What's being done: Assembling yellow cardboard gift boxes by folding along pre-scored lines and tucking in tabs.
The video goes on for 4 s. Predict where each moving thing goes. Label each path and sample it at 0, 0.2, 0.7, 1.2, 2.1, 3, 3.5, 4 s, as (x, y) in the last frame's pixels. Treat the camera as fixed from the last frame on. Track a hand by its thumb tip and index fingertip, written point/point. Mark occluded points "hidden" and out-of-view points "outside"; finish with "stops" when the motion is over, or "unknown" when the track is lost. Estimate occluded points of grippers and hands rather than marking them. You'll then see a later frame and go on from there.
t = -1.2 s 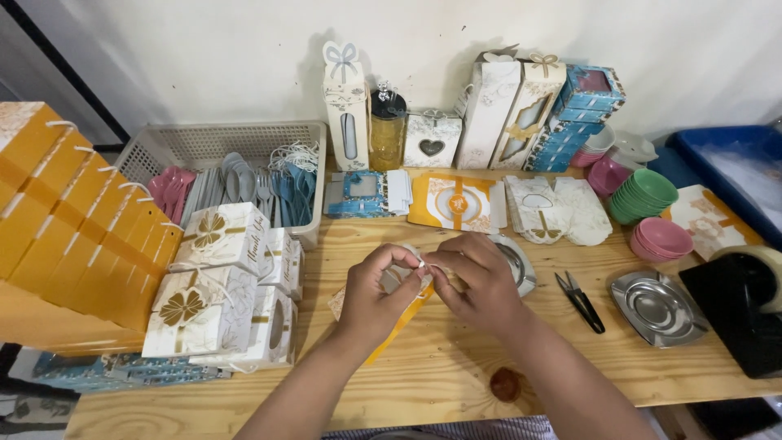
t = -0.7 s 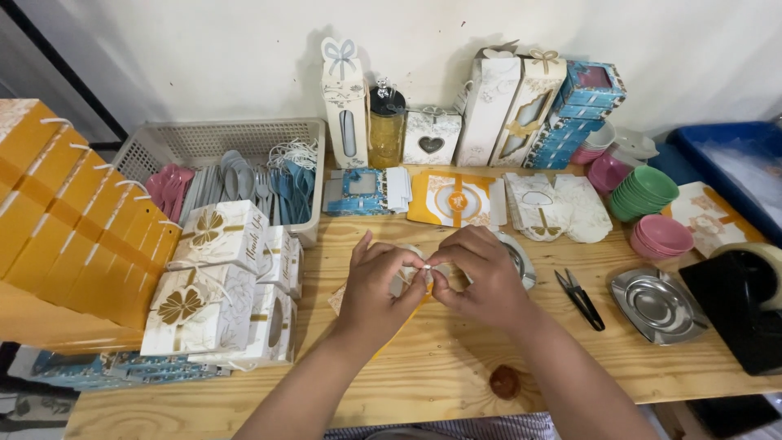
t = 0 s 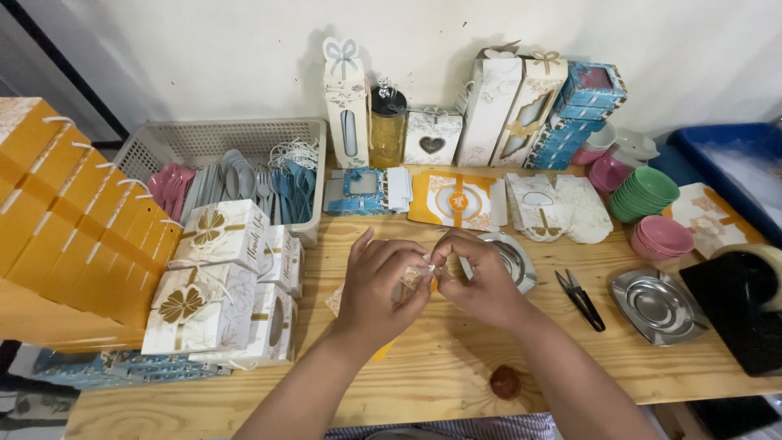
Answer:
left hand: (427, 279)/(425, 269) (424, 274)/(422, 272) (422, 271)/(425, 268) (422, 268)/(426, 266) (414, 258)/(411, 256) (399, 256)/(395, 248) (429, 315)/(372, 243) (434, 325)/(377, 249)
right hand: (439, 273)/(436, 267) (438, 275)/(434, 269) (439, 270)/(435, 270) (434, 267)/(432, 269) (426, 272)/(421, 252) (433, 249)/(426, 244) (444, 240)/(443, 233) (422, 285)/(426, 283)

